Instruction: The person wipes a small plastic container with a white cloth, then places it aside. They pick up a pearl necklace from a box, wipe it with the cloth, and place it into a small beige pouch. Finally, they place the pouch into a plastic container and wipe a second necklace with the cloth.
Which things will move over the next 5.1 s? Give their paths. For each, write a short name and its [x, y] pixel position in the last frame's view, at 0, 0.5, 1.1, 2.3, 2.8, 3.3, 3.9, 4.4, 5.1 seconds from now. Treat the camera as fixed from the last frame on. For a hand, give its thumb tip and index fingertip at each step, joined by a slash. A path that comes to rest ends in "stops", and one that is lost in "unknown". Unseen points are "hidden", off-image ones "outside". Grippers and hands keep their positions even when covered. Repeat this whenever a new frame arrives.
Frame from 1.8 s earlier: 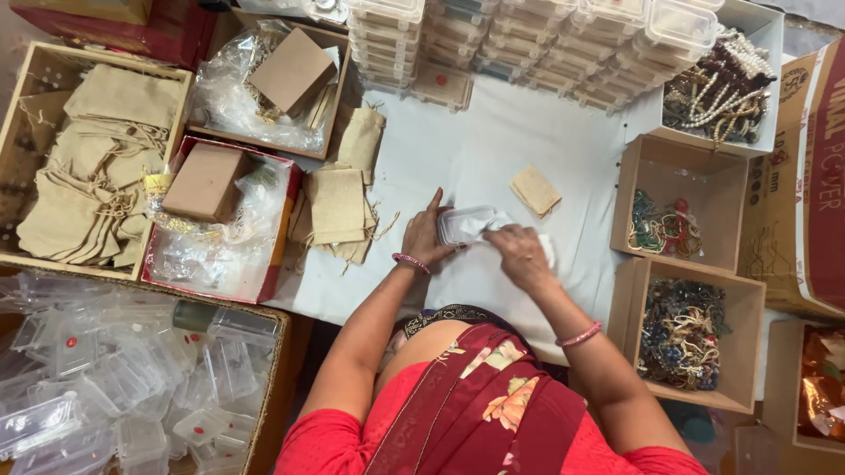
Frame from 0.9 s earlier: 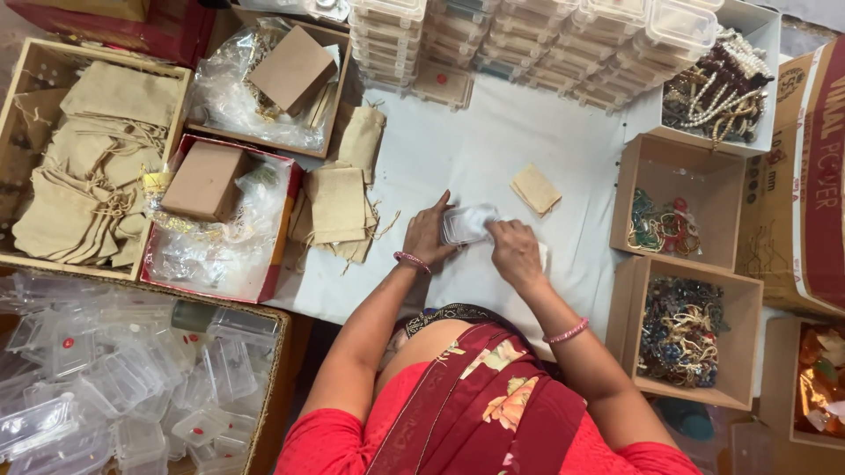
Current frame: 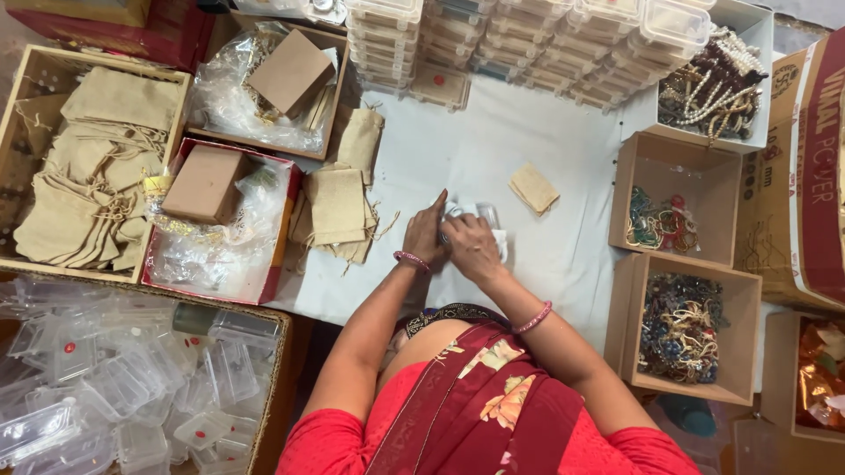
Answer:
small clear plastic container: [470, 222] [468, 225] [464, 228] [461, 224] [470, 222] [466, 220] [460, 223] [455, 222] [448, 205]
white wiping cloth: [478, 231] [515, 250] [503, 226] [503, 219] [473, 234] [507, 191] [463, 214] [470, 220] [460, 220]
left hand: [447, 242]/[442, 189] [459, 250]/[443, 192] [458, 250]/[442, 192] [458, 249]/[437, 191] [448, 244]/[438, 190] [465, 233]/[454, 206] [456, 217]/[457, 207] [440, 201]/[453, 200] [413, 198]/[439, 196]
right hand: [452, 238]/[445, 226] [491, 240]/[481, 242] [488, 224]/[481, 219] [484, 220]/[472, 215] [452, 242]/[444, 235] [522, 209]/[514, 195] [482, 233]/[468, 219] [495, 197]/[494, 185] [439, 233]/[421, 218]

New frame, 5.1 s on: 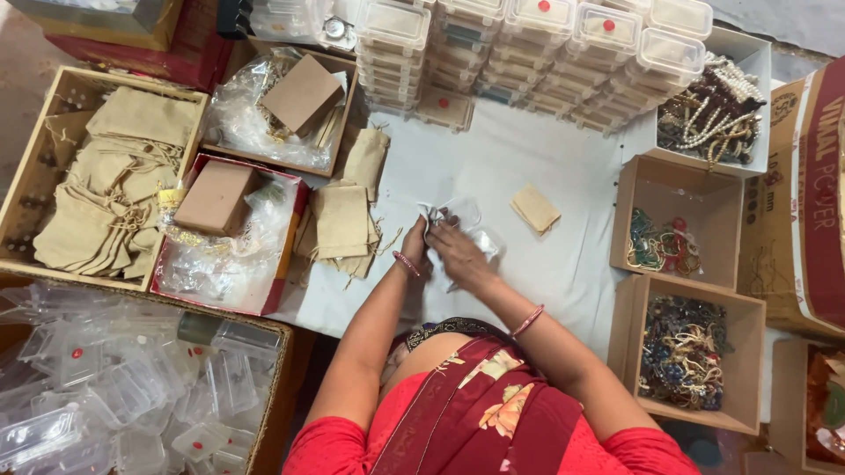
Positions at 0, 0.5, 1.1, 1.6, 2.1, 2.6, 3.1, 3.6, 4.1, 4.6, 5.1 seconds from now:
small clear plastic container: [456, 222] [453, 218] [452, 218] [451, 216] [457, 223] [449, 223] [447, 232] [443, 232] [444, 227] [447, 237] [458, 239]
white wiping cloth: [467, 236] [463, 235] [464, 235] [459, 230] [462, 239] [436, 221] [454, 230] [477, 227] [458, 232] [458, 226] [470, 230]
left hand: [422, 214]/[447, 213] [418, 207]/[451, 216] [420, 211]/[434, 211] [427, 213]/[437, 211] [430, 213]/[442, 203] [420, 208]/[441, 208] [425, 213]/[442, 206] [424, 216]/[439, 212] [423, 206]/[459, 209] [428, 214]/[460, 215] [451, 225]/[462, 219]
right hand: [446, 248]/[430, 234] [432, 252]/[429, 230] [432, 259]/[434, 227] [447, 239]/[436, 226] [435, 252]/[437, 246] [435, 244]/[428, 224] [439, 240]/[454, 230] [474, 230]/[487, 223] [457, 254]/[458, 239] [462, 248]/[460, 239] [467, 247]/[467, 237]

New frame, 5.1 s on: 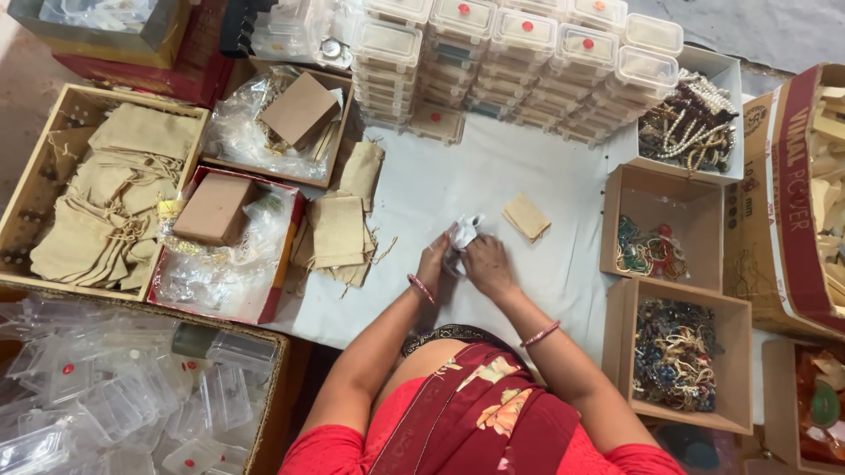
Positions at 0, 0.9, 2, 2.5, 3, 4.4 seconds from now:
small clear plastic container: [453, 247] [459, 212] [474, 229] [449, 209] [468, 213] [440, 212]
white wiping cloth: [463, 237] [483, 212] [485, 223] [481, 237] [487, 213] [456, 239]
left hand: [445, 233]/[456, 228] [462, 217]/[477, 205] [483, 247]/[486, 220] [450, 219]/[465, 204] [471, 231]/[477, 213] [432, 217]/[459, 201]
right hand: [461, 255]/[461, 245] [476, 238]/[481, 212] [476, 244]/[480, 214] [497, 233]/[480, 220] [483, 239]/[481, 228] [441, 277]/[455, 235]

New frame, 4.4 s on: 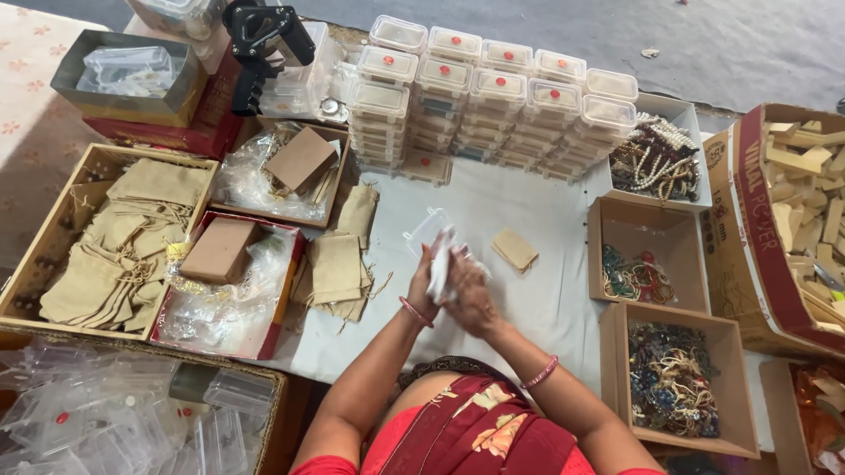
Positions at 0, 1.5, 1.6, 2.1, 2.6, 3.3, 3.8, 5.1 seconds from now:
small clear plastic container: [430, 240] [453, 248] [470, 252] [427, 241] [429, 235] [444, 236] [441, 240] [465, 251]
white wiping cloth: [446, 265] [473, 226] [477, 229] [469, 281] [447, 253] [466, 266] [453, 260] [463, 263]
left hand: [422, 244]/[447, 229] [453, 256]/[477, 248] [473, 285]/[468, 244] [442, 254]/[432, 228] [428, 248]/[433, 227] [449, 249]/[464, 241] [456, 254]/[444, 235] [474, 273]/[483, 257]
right hand: [434, 303]/[445, 260] [468, 260]/[473, 238] [490, 246]/[475, 236] [469, 262]/[463, 256] [449, 270]/[446, 252] [472, 268]/[461, 259] [453, 273]/[451, 271] [483, 254]/[475, 230]

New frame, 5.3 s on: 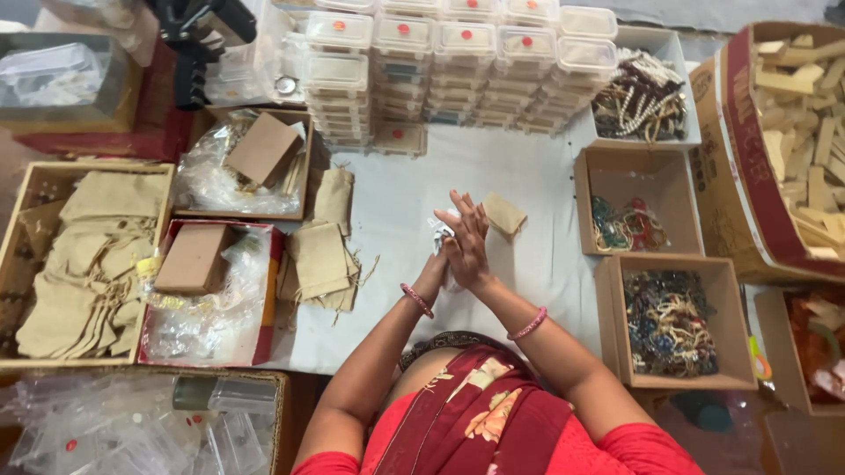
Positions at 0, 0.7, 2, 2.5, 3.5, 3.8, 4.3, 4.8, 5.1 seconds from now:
small clear plastic container: [444, 235] [464, 228] [445, 245] [425, 238] [434, 249] [434, 252] [434, 252] [429, 249] [433, 245]
white wiping cloth: [442, 235] [485, 223] [468, 232] [438, 239] [534, 236] [561, 247] stops
small folded beige pouch: [503, 214] [503, 214] [503, 214] [503, 214] [503, 214] [503, 214] [453, 246] [432, 265] [434, 259]
left hand: [448, 237]/[464, 230] [440, 232]/[459, 213] [448, 236]/[435, 221] [408, 242]/[435, 210] [425, 233]/[425, 225] [436, 243]/[384, 212] [442, 293]/[405, 230] [440, 288]/[424, 266] [428, 280]/[423, 271]
right hand: [450, 236]/[441, 211] [486, 222]/[491, 208] [467, 210]/[463, 208] [435, 252]/[431, 218] [529, 229]/[539, 226] [485, 257]/[485, 236] [467, 249]/[463, 231] [450, 274]/[443, 271] [447, 274]/[445, 269]

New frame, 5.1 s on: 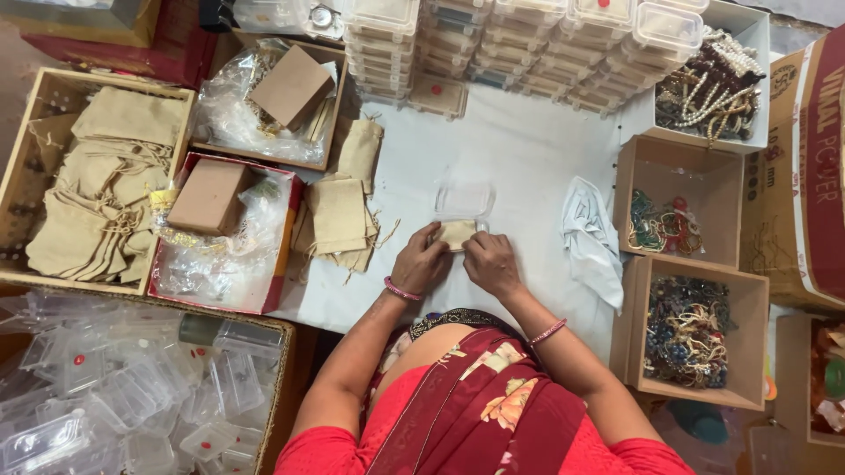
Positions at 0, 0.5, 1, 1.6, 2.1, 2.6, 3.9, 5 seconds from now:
small clear plastic container: [461, 220] [464, 219] [456, 232] [458, 229] [462, 190] [436, 96] stops
small folded beige pouch: [457, 234] [460, 234] [456, 234] [458, 229] [462, 190] [436, 96] stops
left hand: [447, 255]/[444, 245] [450, 254]/[437, 243] [448, 272]/[423, 205] [442, 252]/[433, 215] [447, 262]/[422, 207] [442, 253]/[430, 210] [438, 248]/[433, 224] [454, 241]/[441, 222]
right hand: [468, 252]/[467, 246] [460, 261]/[465, 247] [491, 233]/[477, 229] [462, 254]/[466, 243] [464, 215]/[470, 186] [440, 117]/[449, 92] [626, 244]/[622, 238] [685, 108]/[725, 77]

